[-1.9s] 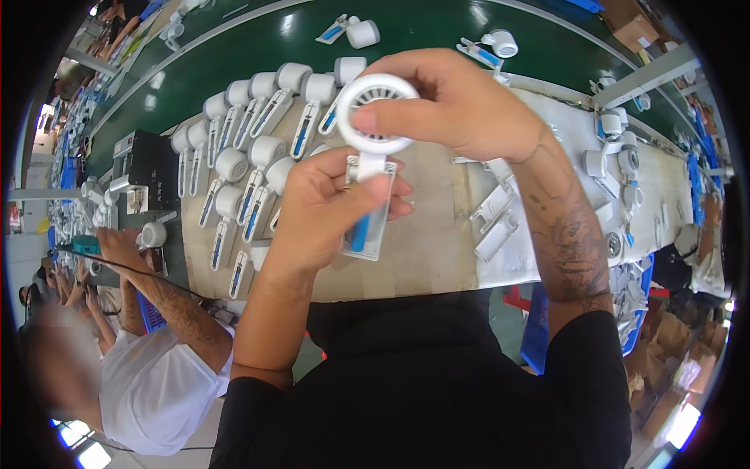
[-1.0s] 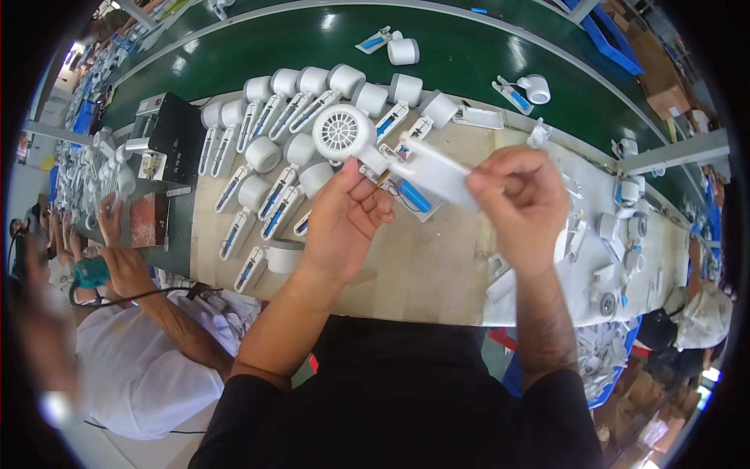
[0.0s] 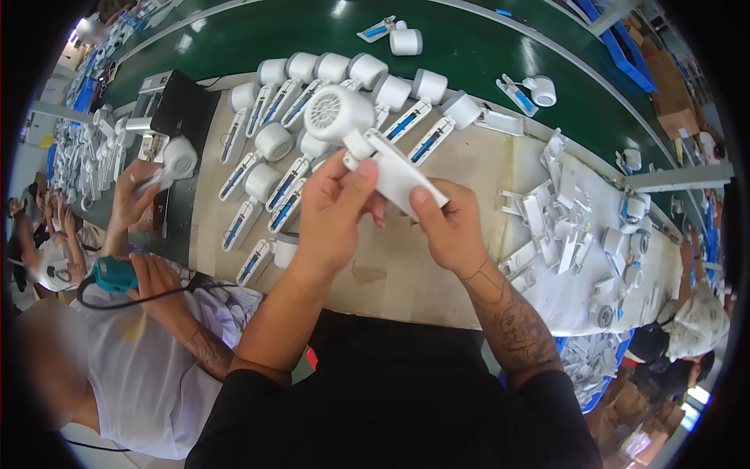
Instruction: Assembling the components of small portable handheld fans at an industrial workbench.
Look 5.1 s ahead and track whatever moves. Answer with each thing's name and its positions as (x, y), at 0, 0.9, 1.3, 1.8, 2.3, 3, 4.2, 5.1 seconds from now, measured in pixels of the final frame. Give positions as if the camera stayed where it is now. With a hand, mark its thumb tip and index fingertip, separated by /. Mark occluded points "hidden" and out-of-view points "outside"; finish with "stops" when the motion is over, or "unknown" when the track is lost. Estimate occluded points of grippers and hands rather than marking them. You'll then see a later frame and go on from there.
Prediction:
white handheld fan with blue battery: (362, 142) (330, 119) (329, 125) (324, 132) (250, 142) (199, 138) (177, 191) (171, 212)
white plastic handle cover: (401, 176) (394, 151) (403, 160) (394, 162) (338, 167) (294, 159) hidden hidden
white handheld fan with blue battery: (529, 93) (529, 93) (529, 93) (529, 93) (529, 93) (529, 93) outside (455, 203)
left hand: (370, 159)/(386, 148) (388, 145)/(387, 125) (392, 142)/(393, 127) (379, 144)/(385, 130) (286, 157)/(314, 131) (251, 166)/(262, 123) (207, 203)/(195, 198) (388, 192)/(441, 219)
right hand: (408, 195)/(400, 206) (406, 174)/(410, 132) (422, 181)/(411, 142) (413, 180)/(400, 142) (354, 182)/(361, 182) (318, 163)/(317, 161) outside (506, 214)/(487, 177)

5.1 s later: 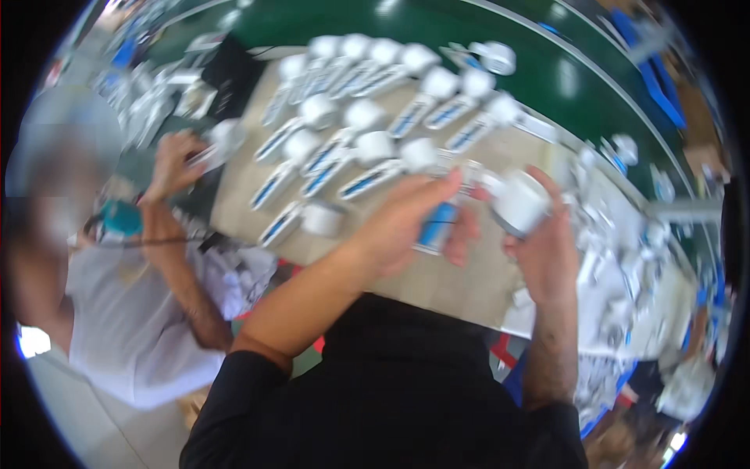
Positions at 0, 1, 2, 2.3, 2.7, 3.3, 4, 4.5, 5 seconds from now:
white handheld fan with blue battery: (483, 205) (488, 185) (387, 182) (404, 155) (432, 149) (409, 136) (242, 153) stops
white plastic handle cover: (537, 127) (537, 127) (537, 127) (543, 125) (483, 184) (453, 177) hidden hidden hidden
white handheld fan with blue battery: (484, 57) (484, 57) (484, 57) (484, 57) (484, 57) (484, 57) (418, 33) (492, 59) (524, 166)
left hand: (441, 163)/(483, 199) (483, 196)/(487, 190) (405, 205)/(409, 187) (402, 157)/(418, 154) (419, 145)/(448, 154) (427, 153)/(430, 139) (249, 165)/(236, 160) (329, 94)/(338, 78) (492, 171)/(505, 181)
right hand: (544, 203)/(527, 170) (554, 178)/(559, 138) (566, 167)/(568, 154) (556, 143)/(555, 133) (483, 200)/(488, 175) (454, 195)/(447, 205) (433, 43)/(441, 19) (529, 40)/(514, 27) (566, 145)/(549, 109)

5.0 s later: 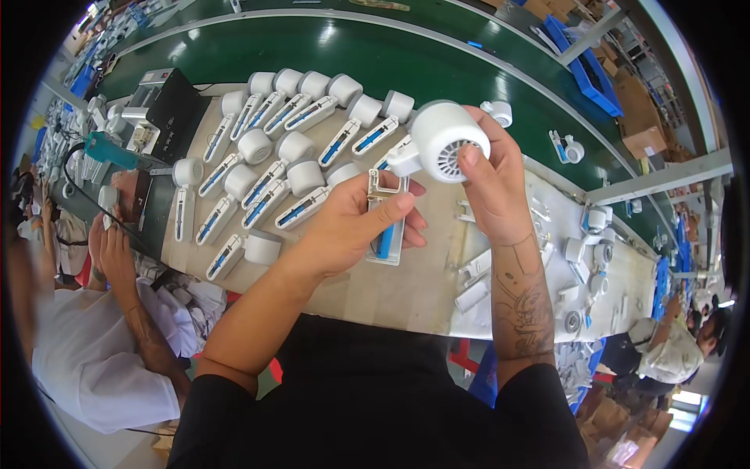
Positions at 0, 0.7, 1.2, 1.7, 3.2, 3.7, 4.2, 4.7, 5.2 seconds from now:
white handheld fan with blue battery: (418, 170) (419, 206) (357, 188) (378, 179) (370, 193) (360, 160) (370, 209) (358, 207) (358, 207)
white plastic handle cover: hidden hidden hidden hidden (388, 228) (369, 204) hidden hidden hidden
white handheld fan with blue battery: (497, 115) (497, 115) (497, 115) (497, 115) (497, 115) (497, 115) (428, 90) (489, 131) (462, 223)
left hand: (398, 182)/(417, 190) (413, 223)/(418, 229) (333, 182)/(355, 200) (368, 197)/(375, 191) (375, 216)/(376, 195) (369, 189)/(373, 181) (356, 241)/(354, 219) (343, 184)/(338, 166) (414, 199)/(428, 205)
right hand: (462, 144)/(448, 116) (416, 166)/(405, 173) (498, 233)/(501, 208) (521, 225)/(521, 182) (387, 251)/(389, 255) (376, 239)/(380, 242) (429, 96)/(438, 74) (517, 134)/(511, 101) (480, 223)/(487, 179)

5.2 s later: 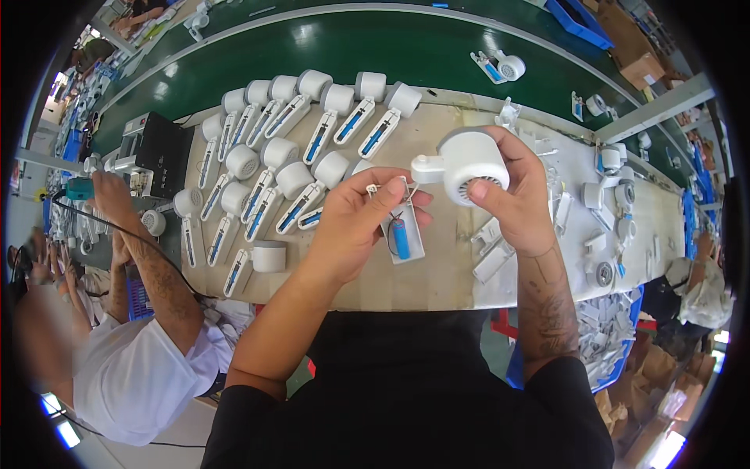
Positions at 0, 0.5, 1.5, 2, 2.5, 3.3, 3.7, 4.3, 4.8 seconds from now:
white handheld fan with blue battery: (436, 188) (419, 160) (328, 248) (381, 187) (405, 214) (304, 221) (287, 240) (306, 140) (297, 154)
white plastic handle cover: hidden hidden hidden hidden hidden (502, 107) (509, 129) (391, 202) (361, 198)
left hand: (391, 174)/(413, 177) (370, 161)/(397, 164) (411, 244)/(409, 227) (391, 208)/(395, 193) (397, 224)/(402, 209) (313, 241)/(320, 230) (332, 241)/(342, 238) (294, 169)/(335, 148) (314, 182)/(330, 157)
right hand: (466, 183)/(465, 134) (433, 154)/(432, 91) (405, 200)/(382, 158) unknown

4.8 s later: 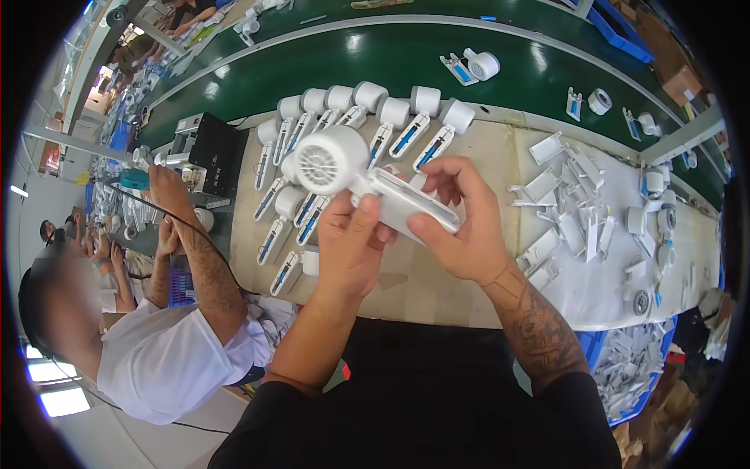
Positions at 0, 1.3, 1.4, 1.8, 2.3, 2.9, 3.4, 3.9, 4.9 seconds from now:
white handheld fan with blue battery: (359, 178) (259, 152) (220, 166) (227, 189) (222, 205) (172, 261) hidden hidden hidden
white plastic handle cover: (408, 211) (307, 189) (249, 189) hidden hidden hidden hidden hidden hidden
white handheld fan with blue battery: (471, 67) (471, 67) (471, 67) (446, 66) (513, 68) (423, 254) (526, 224) (481, 221) (365, 235)
left hand: (366, 195)/(381, 171) (283, 176)/(276, 162) (249, 182)/(238, 172) (244, 209)/(234, 214) (229, 207)/(230, 207) (380, 207)/(422, 231) (443, 202)/(460, 193) (449, 220)/(460, 216) (367, 242)/(372, 228)
right hand: (411, 214)/(425, 192) (337, 198)/(359, 208) (367, 146)/(391, 157) (450, 74)/(465, 57) (528, 69)/(542, 27) (440, 244)/(452, 188) (518, 187)/(508, 117) (503, 211)/(503, 138) (555, 189)/(542, 169)

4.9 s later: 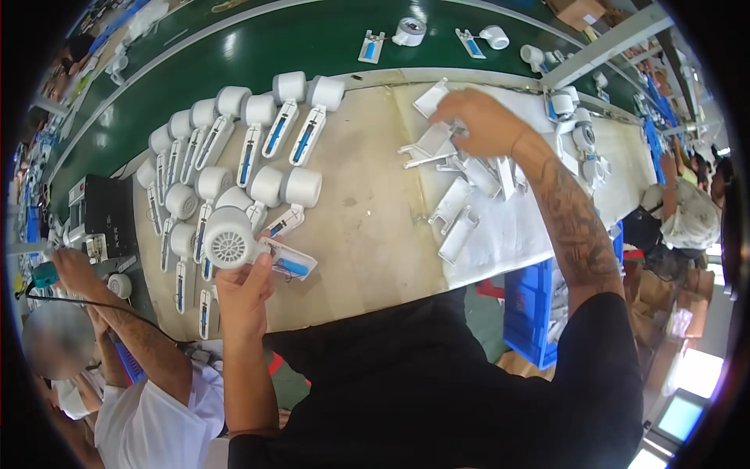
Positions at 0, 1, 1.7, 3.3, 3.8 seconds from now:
white handheld fan with blue battery: (254, 246) (243, 210) (182, 222) hidden hidden
white plastic handle cover: (436, 140) (309, 201) (246, 225) hidden hidden
white handheld fan with blue battery: (395, 38) (395, 38) (395, 38) (438, 108) (389, 193)
left hand: (265, 250)/(268, 233) (287, 208)/(275, 178) (214, 221)/(215, 237) (242, 109)/(275, 80) (362, 209)/(390, 205)
right hand: (452, 130)/(432, 113) (335, 200)/(343, 188) (306, 244)/(320, 251) (451, 116)/(441, 71) (411, 220)/(399, 135)

